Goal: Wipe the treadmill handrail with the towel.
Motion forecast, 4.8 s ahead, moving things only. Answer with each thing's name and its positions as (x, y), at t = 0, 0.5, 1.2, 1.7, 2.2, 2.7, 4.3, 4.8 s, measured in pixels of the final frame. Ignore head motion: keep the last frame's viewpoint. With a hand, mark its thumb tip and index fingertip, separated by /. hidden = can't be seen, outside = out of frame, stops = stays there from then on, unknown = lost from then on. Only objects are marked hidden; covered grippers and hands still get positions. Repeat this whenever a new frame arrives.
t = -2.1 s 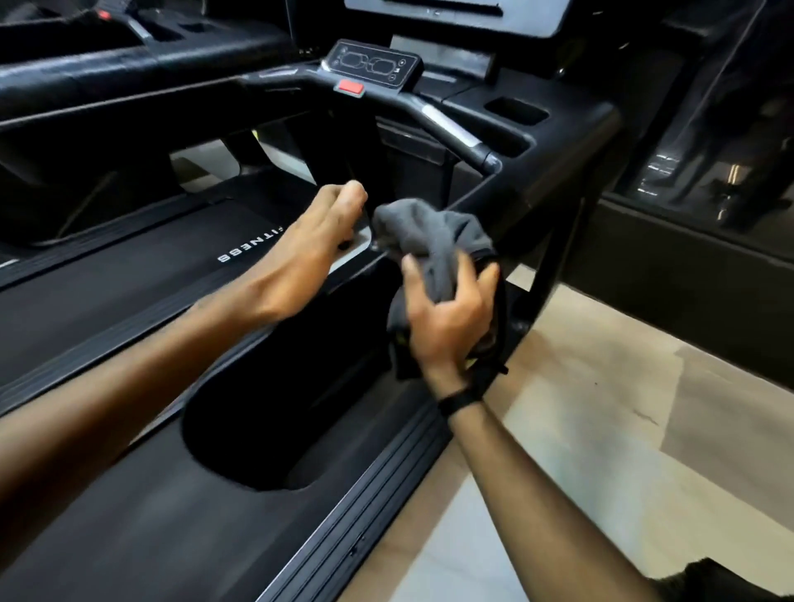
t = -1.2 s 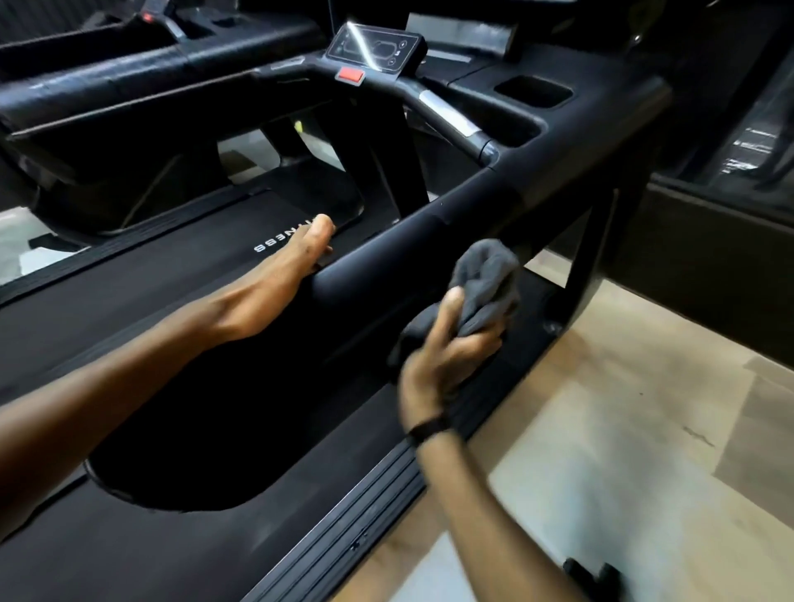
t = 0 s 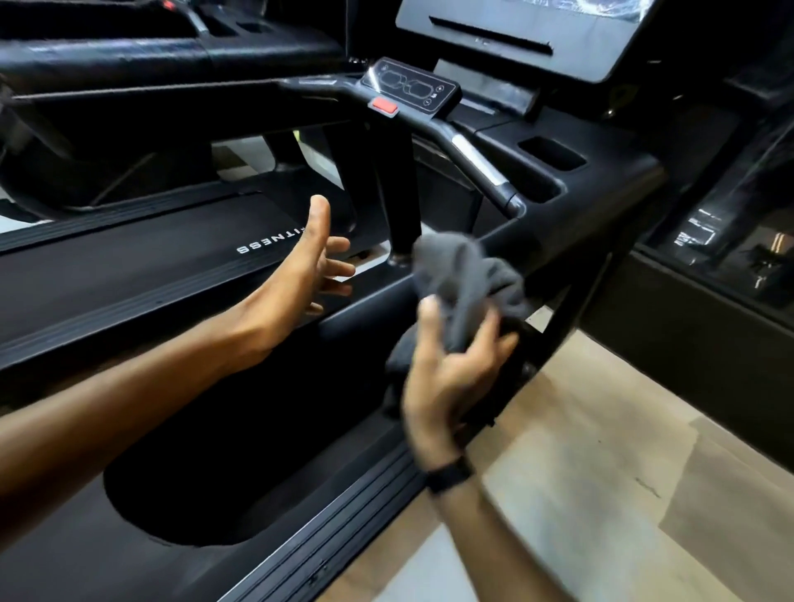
gray and yellow towel: (457, 304) (528, 237) (521, 231) (468, 257) (470, 280) (513, 231) (438, 361) (507, 323)
left hand: (316, 197)/(357, 242) (325, 197)/(358, 231) (417, 316)/(384, 309) unknown
right hand: (436, 296)/(481, 293) (492, 218)/(516, 219) (489, 212)/(510, 221) (453, 242)/(477, 235) (424, 279)/(449, 262) (471, 218)/(496, 216) (443, 350)/(469, 341) (487, 319)/(523, 316)

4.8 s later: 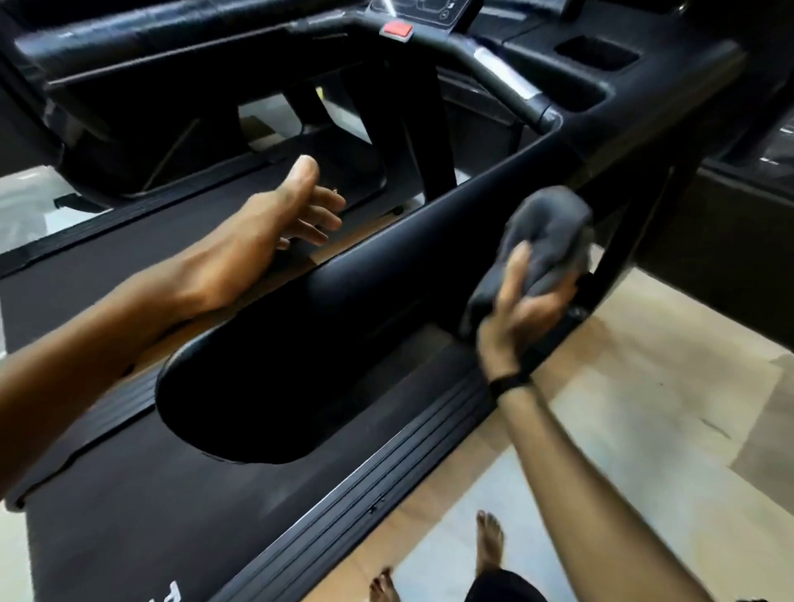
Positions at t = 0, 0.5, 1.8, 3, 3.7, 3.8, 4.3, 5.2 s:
gray and yellow towel: (540, 248) (584, 198) (597, 116) (641, 152) (600, 99) (659, 65) (667, 64) (684, 79)
left hand: (309, 158)/(351, 209) (513, 138)/(467, 169) (534, 160)/(493, 192) (593, 108)/(539, 156) (617, 84)/(543, 145) (624, 86)/(539, 139) (632, 86)/(557, 141) (684, 54)/(595, 63)
right hand: (517, 246)/(557, 239) (593, 185)/(622, 193) (574, 110)/(590, 102) (622, 148)/(641, 132) (590, 103)/(598, 97) (626, 66)/(642, 66) (638, 65)/(652, 65) (662, 82)/(677, 76)

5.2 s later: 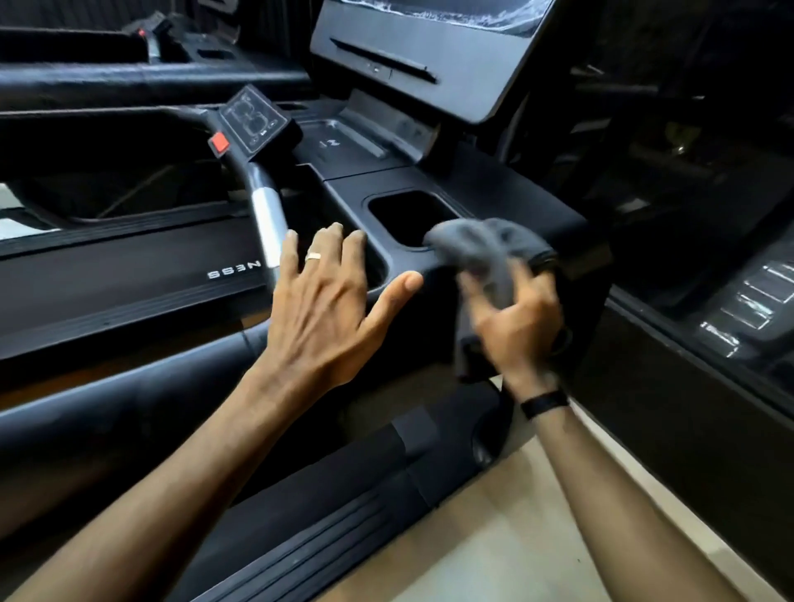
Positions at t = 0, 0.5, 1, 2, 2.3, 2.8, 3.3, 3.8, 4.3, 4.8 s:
gray and yellow towel: (496, 273) (602, 234) (625, 267) (596, 219) (509, 252) (517, 245) (420, 275) (212, 351) outside outside
left hand: (414, 272)/(358, 241) (494, 254)/(422, 234) (496, 264)/(426, 259) (498, 250)/(424, 236) (489, 228)/(416, 203) (485, 216)/(426, 198) (319, 211)/(315, 206) (8, 330)/(72, 324) unknown
right hand: (466, 273)/(495, 266) (577, 221)/(596, 227) (615, 261)/(629, 275) (573, 200)/(590, 204) (495, 244)/(510, 235) (481, 246)/(493, 229) (341, 305)/(366, 275) (73, 418)/(99, 360) outside outside

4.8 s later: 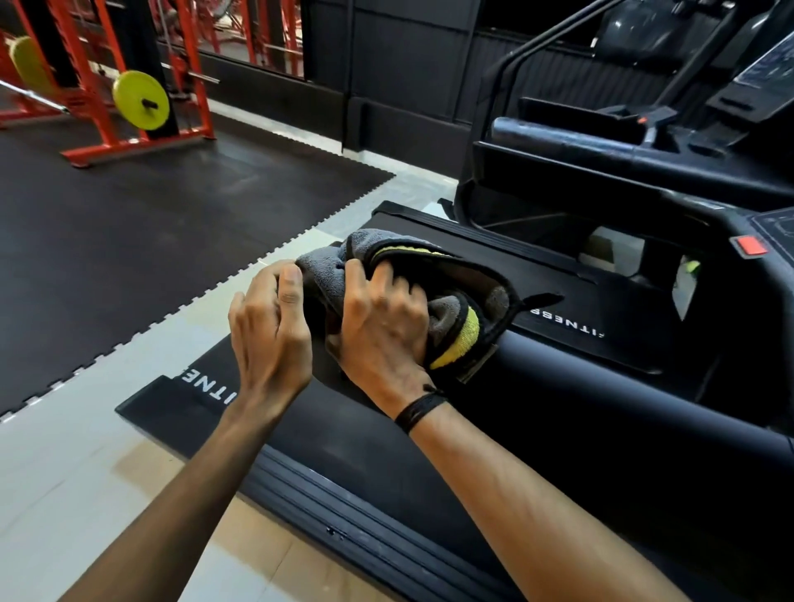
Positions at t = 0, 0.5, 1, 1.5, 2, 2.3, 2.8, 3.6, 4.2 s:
gray and yellow towel: (412, 292) (421, 309) (385, 293) (364, 277) (353, 268) (316, 270) (280, 281) (270, 301) (208, 314)
left hand: (279, 268)/(308, 277) (309, 261)/(319, 255) (237, 267)/(262, 271) (264, 214)/(290, 232) (301, 224)/(316, 256) (279, 230)/(292, 254) (279, 249)/(288, 255) (254, 258)/(276, 247) (244, 263)/(250, 251)
right hand: (348, 323)/(361, 288) (350, 348)/(360, 314) (323, 308)/(345, 289) (295, 270)/(329, 246) (302, 266)/(339, 248) (285, 281)/(326, 270) (247, 283)/(309, 291) (301, 332)/(344, 296) (192, 320)/(224, 338)

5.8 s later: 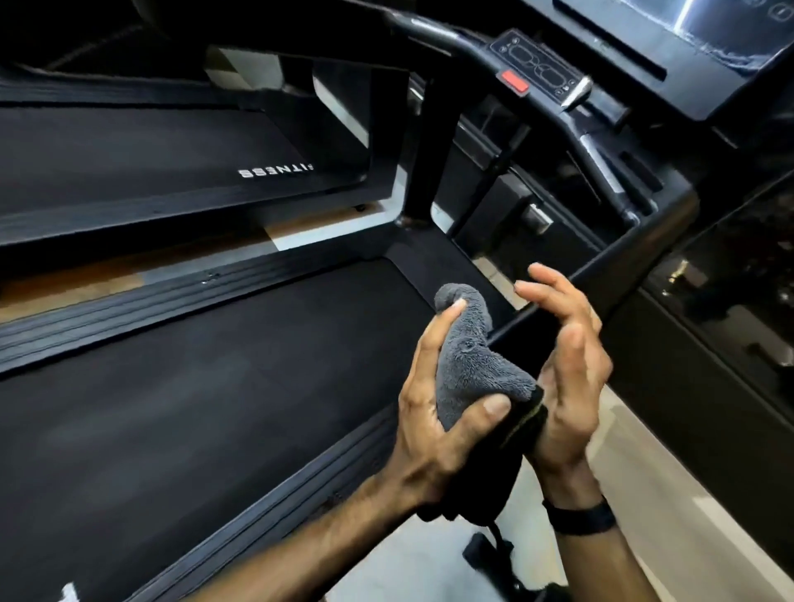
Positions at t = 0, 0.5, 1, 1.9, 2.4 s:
gray and yellow towel: (481, 397) (473, 370) (466, 345) (446, 366) (458, 362)

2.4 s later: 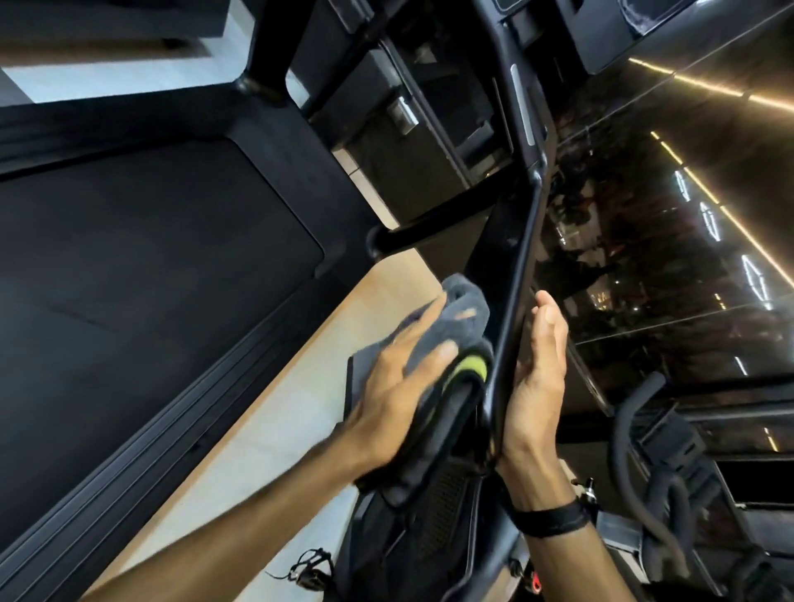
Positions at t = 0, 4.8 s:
gray and yellow towel: (434, 379) (513, 199)
left hand: (459, 345)/(468, 320) (555, 197)/(518, 200)
right hand: (546, 311)/(535, 285) (608, 230)/(598, 256)

